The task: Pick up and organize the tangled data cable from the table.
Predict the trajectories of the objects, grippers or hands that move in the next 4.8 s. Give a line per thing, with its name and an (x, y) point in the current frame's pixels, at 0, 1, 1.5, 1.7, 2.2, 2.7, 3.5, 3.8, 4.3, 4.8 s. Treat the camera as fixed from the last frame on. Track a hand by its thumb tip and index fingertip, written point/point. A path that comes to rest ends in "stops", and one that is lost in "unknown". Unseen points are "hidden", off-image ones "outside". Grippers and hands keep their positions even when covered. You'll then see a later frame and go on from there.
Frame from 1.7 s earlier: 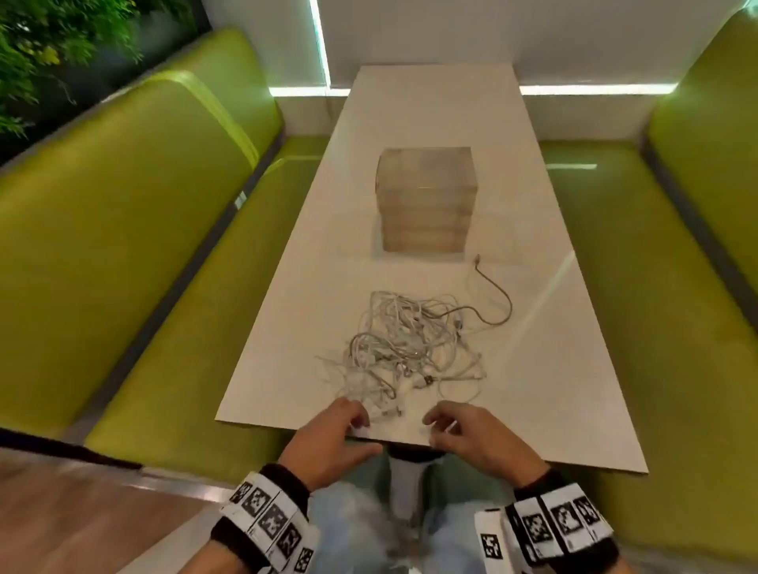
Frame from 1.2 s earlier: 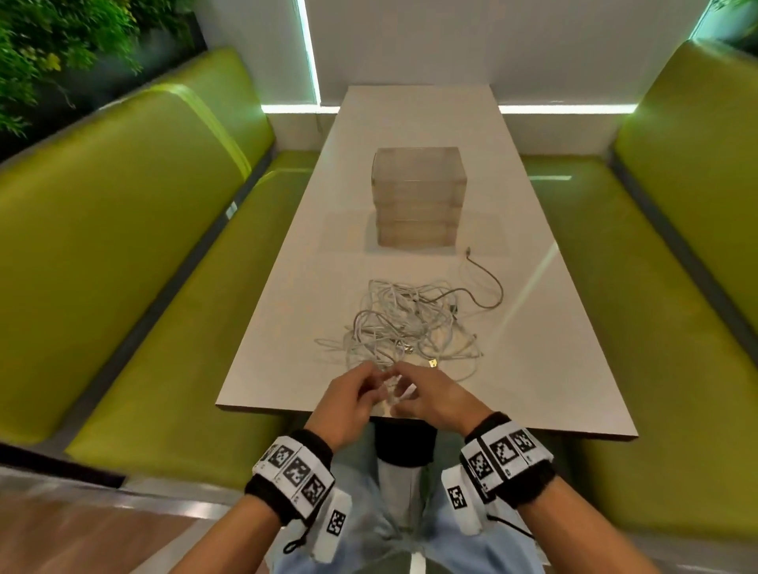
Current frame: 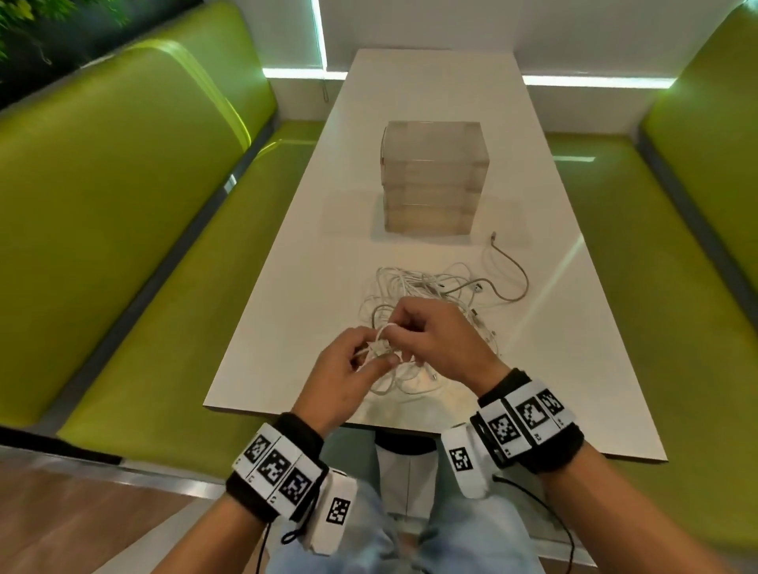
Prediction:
tangled white data cables: (420, 305) (424, 304) (419, 304) (422, 301) (424, 303) (422, 308) (419, 322) (411, 324) (414, 317) (415, 317)
left hand: (392, 356)/(386, 344) (403, 349)/(403, 369) (377, 328)/(359, 344) (404, 336)/(401, 311) (344, 310)/(362, 308) (376, 339)/(394, 349) (348, 349)/(353, 366) (291, 356)/(302, 366) (274, 375)/(300, 388) (275, 380)/(297, 376)
right hand: (383, 330)/(393, 336) (393, 316)/(399, 318) (389, 324)/(402, 321) (390, 330)/(395, 330) (386, 341)/(384, 329) (382, 381)/(378, 346) (374, 455)/(360, 386) (344, 454)/(344, 445) (301, 378)/(293, 349) (313, 394)/(307, 376)

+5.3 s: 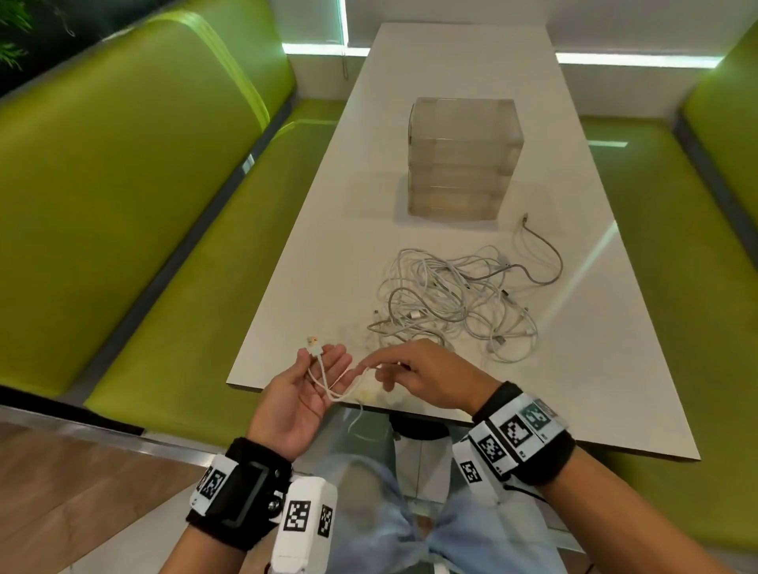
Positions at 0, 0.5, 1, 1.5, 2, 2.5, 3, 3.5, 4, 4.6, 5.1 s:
tangled white data cables: (441, 302) (445, 301) (444, 301) (458, 297) (453, 294) (455, 298) (464, 293) (459, 301) (455, 294) (456, 299) (464, 297)
left hand: (306, 347)/(337, 346) (297, 327)/(315, 341) (296, 299)/(313, 316) (408, 311)/(420, 323) (425, 307)/(431, 326) (407, 305)/(408, 318) (446, 320)/(449, 328) (411, 322)/(408, 345) (421, 301)/(424, 317) (422, 324)/(406, 350) (387, 305)/(381, 328)
right hand: (388, 370)/(359, 371) (402, 362)/(410, 366) (455, 324)/(459, 345) (434, 341)/(441, 356) (440, 316)/(439, 328) (446, 311)/(443, 315) (441, 317)/(420, 313) (456, 297)/(448, 295) (437, 317)/(424, 321) (449, 306)/(446, 303) (472, 293)/(456, 293)

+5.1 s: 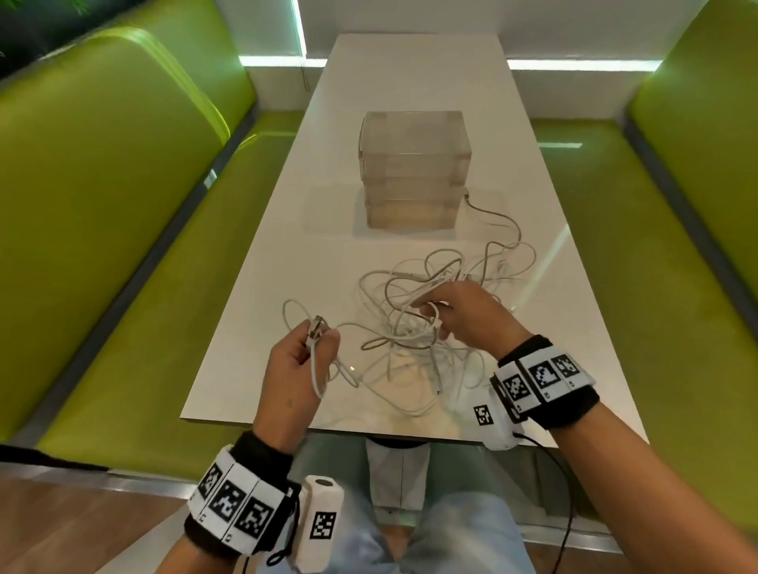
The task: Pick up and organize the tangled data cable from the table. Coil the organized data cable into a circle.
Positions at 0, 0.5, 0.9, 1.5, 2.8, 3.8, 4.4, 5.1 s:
tangled white data cables: (417, 314) (421, 320) (427, 310) (425, 326) (430, 328) (426, 330) (432, 325) (427, 315)
left hand: (335, 329)/(331, 353) (340, 342)/(329, 367) (399, 425)/(377, 437) (308, 349)/(321, 349) (311, 325)/(337, 346) (365, 355)/(367, 335) (359, 334)/(374, 355) (364, 340)/(384, 357)
right hand: (427, 307)/(413, 308) (458, 302)/(445, 299) (414, 396)/(377, 331) (395, 458)/(390, 455) (375, 436)/(373, 456) (454, 412)/(455, 404) (386, 393)/(398, 391) (402, 343)/(402, 354)

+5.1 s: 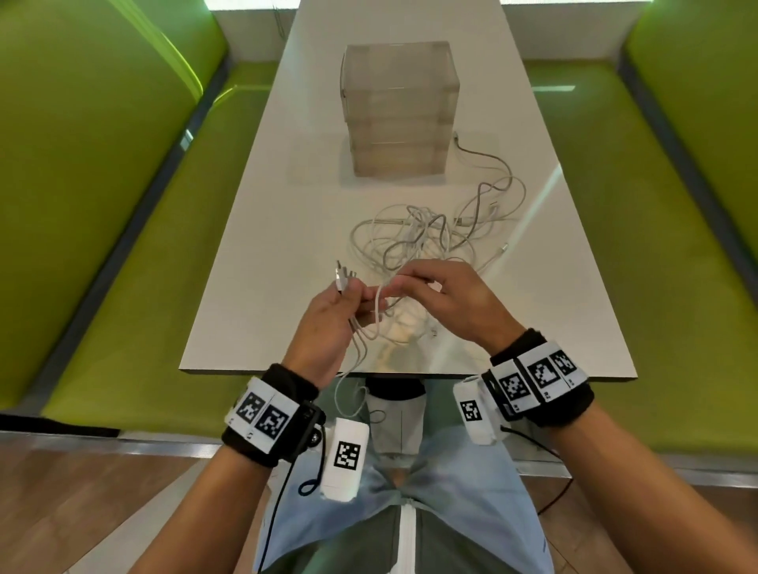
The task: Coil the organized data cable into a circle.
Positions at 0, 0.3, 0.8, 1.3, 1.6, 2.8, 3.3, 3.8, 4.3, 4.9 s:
tangled white data cables: (417, 251) (416, 253) (417, 255) (416, 254) (418, 248) (395, 260) (396, 259) (402, 252) (389, 257) (407, 253)
left hand: (355, 280)/(377, 294) (350, 294)/(341, 259) (283, 253)/(327, 259) (301, 263)/(318, 290) (394, 291)/(386, 319) (272, 244)/(284, 260) (313, 253)/(320, 265) (374, 272)/(372, 268) (322, 268)/(318, 282) (381, 276)/(375, 292)
right hand: (393, 280)/(394, 291) (397, 286)/(395, 294) (399, 297)/(401, 310) (398, 298)/(398, 310) (385, 293)/(383, 301) (423, 252)/(421, 260) (397, 284)/(397, 273) (386, 285)/(378, 295) (418, 257)/(420, 256) (381, 269)/(380, 266)

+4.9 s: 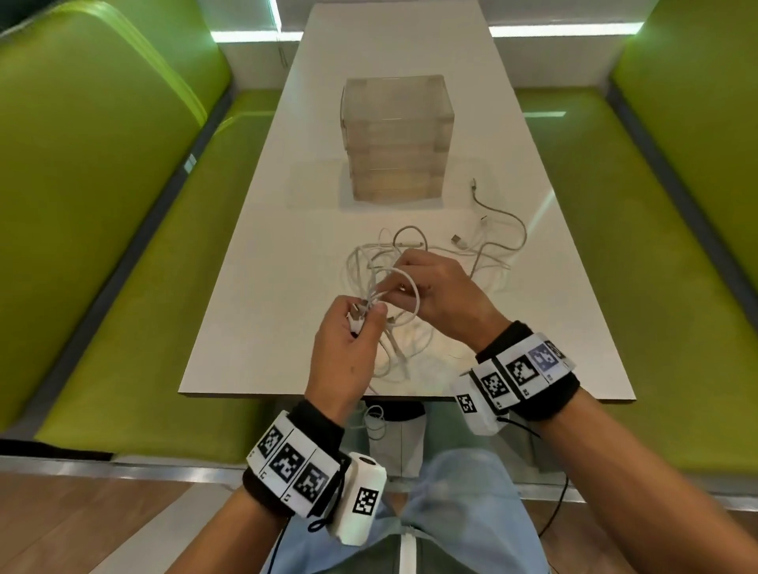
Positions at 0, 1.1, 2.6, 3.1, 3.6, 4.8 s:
tangled white data cables: (405, 278) (388, 288) (414, 285) (409, 288) (411, 282) (415, 284)
left hand: (381, 300)/(375, 316) (334, 293)/(342, 316) (314, 289)/(328, 288) (309, 299)/(323, 293) (321, 297)/(327, 308) (299, 320)/(319, 323)
right hand: (380, 293)/(379, 290) (408, 265)/(394, 261) (417, 438)/(430, 431) (441, 361)/(428, 315) (404, 334)/(395, 331) (329, 376)/(342, 405)

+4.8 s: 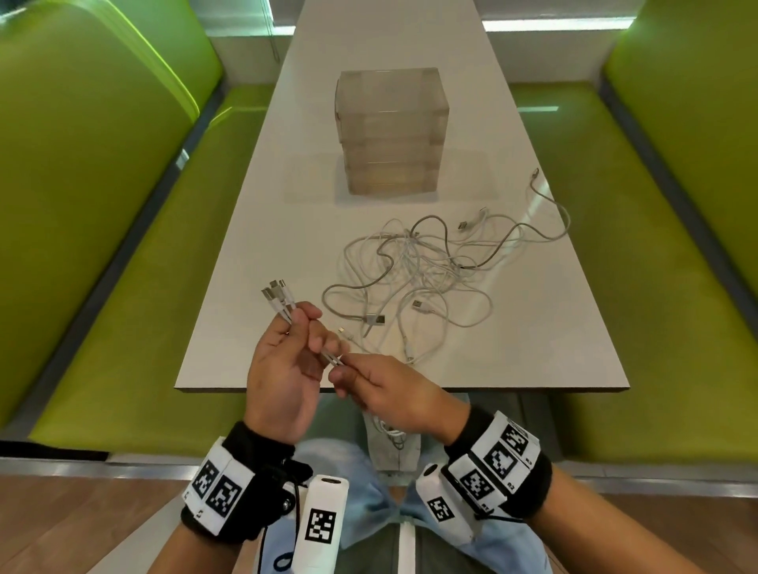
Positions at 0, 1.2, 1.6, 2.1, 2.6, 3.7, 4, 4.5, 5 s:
tangled white data cables: (412, 275) (410, 268) (409, 269) (407, 273) (402, 269) (387, 278) (404, 262) (390, 283) (385, 277)
left hand: (297, 311)/(317, 314) (340, 315)/(363, 307) (344, 315)/(367, 307) (269, 294)/(292, 300) (380, 312)/(372, 306) (254, 275)/(261, 307) (363, 300)/(361, 304) (263, 272)/(260, 295) (346, 293)/(348, 307)
right hand: (327, 368)/(341, 395) (355, 337)/(354, 338) (354, 340)/(350, 342) (386, 333)/(385, 341) (399, 281)/(397, 299) (414, 287)/(412, 298) (362, 311)/(354, 315) (426, 274)/(423, 280) (393, 286)/(384, 283)

